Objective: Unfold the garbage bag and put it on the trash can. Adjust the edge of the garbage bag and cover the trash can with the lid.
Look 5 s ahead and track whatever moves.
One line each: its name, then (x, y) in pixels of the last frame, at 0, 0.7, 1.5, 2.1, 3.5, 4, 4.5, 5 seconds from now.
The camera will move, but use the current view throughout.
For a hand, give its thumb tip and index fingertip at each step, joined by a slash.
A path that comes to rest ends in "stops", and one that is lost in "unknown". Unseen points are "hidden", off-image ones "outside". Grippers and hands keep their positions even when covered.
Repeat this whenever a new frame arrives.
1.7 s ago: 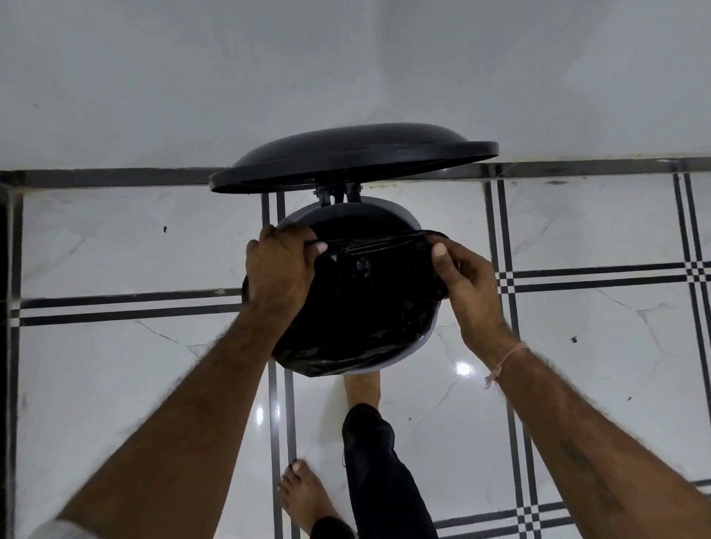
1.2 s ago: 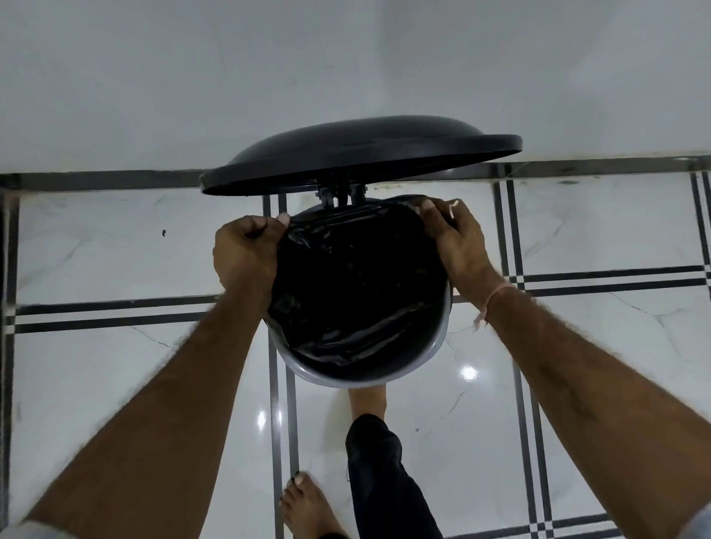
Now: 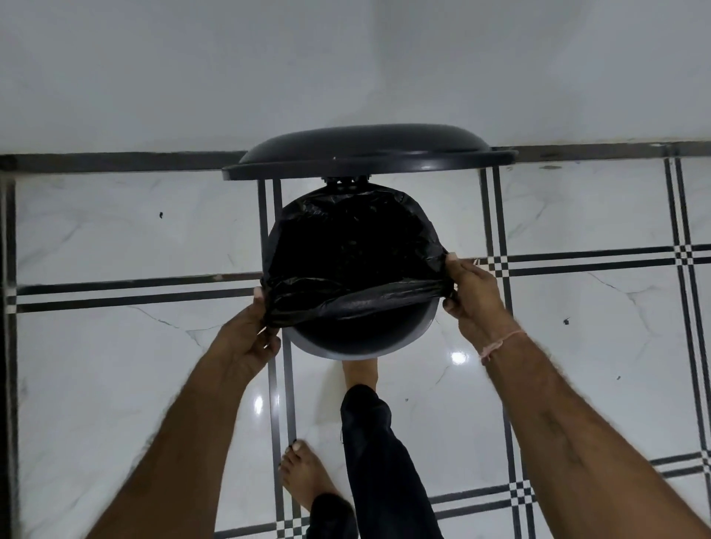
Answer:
left hand: (264, 283)/(277, 297) (275, 306)/(280, 313) (292, 329)/(300, 330) (293, 333)/(306, 331) (279, 305)/(290, 313) stops
right hand: (447, 255)/(438, 261) (425, 301)/(433, 302) (407, 311)/(407, 323) (398, 338)/(391, 337) (431, 310)/(425, 327) (437, 299)/(434, 313) (438, 290)/(442, 302) (436, 288)/(436, 297)

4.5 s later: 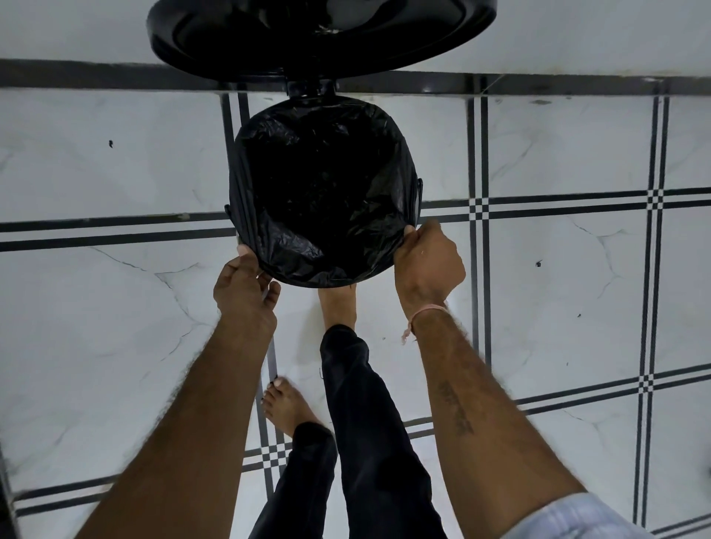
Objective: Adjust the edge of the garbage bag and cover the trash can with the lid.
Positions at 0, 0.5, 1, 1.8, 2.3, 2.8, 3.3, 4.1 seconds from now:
left hand: (250, 243)/(261, 254) (251, 243)/(262, 252) (250, 244)/(267, 252) (260, 254)/(272, 258) (269, 266)/(290, 261) (267, 266)/(288, 259) (232, 224)/(257, 230) (225, 178)/(234, 189)
right hand: (419, 225)/(422, 238) (417, 222)/(416, 233) (413, 236)/(405, 244) (398, 239)/(385, 239) (390, 258)/(370, 262) (382, 263)/(357, 260) (414, 229)/(391, 231) (413, 171)/(420, 171)

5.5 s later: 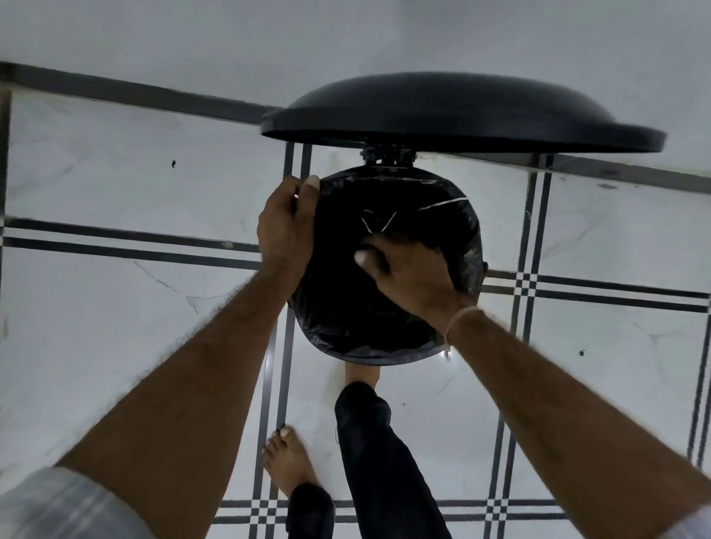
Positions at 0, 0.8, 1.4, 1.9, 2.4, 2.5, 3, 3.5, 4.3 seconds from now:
black garbage bag: (378, 267) (397, 265) (415, 261) (408, 275) (408, 286) (405, 286) (407, 293) (413, 322) (413, 322)
black domed trash can lid: (458, 116) (458, 116) (458, 116) (458, 116) (458, 116) (458, 116) (458, 116) (458, 116) (435, 207)
left hand: (310, 177)/(306, 210) (340, 161)/(345, 167) (314, 189)/(318, 211) (288, 211)/(309, 239) (289, 260)/(299, 274) (285, 264)/(299, 275) (302, 315)/(330, 313) (306, 329)/(318, 327) (391, 214)/(338, 178)
right hand: (359, 252)/(365, 239) (441, 188)/(445, 173) (475, 201)/(473, 231) (477, 228)/(455, 245) (477, 286)/(457, 289) (481, 288)/(457, 284) (460, 338)/(421, 328) (468, 336)/(441, 329) (556, 202)/(543, 195)

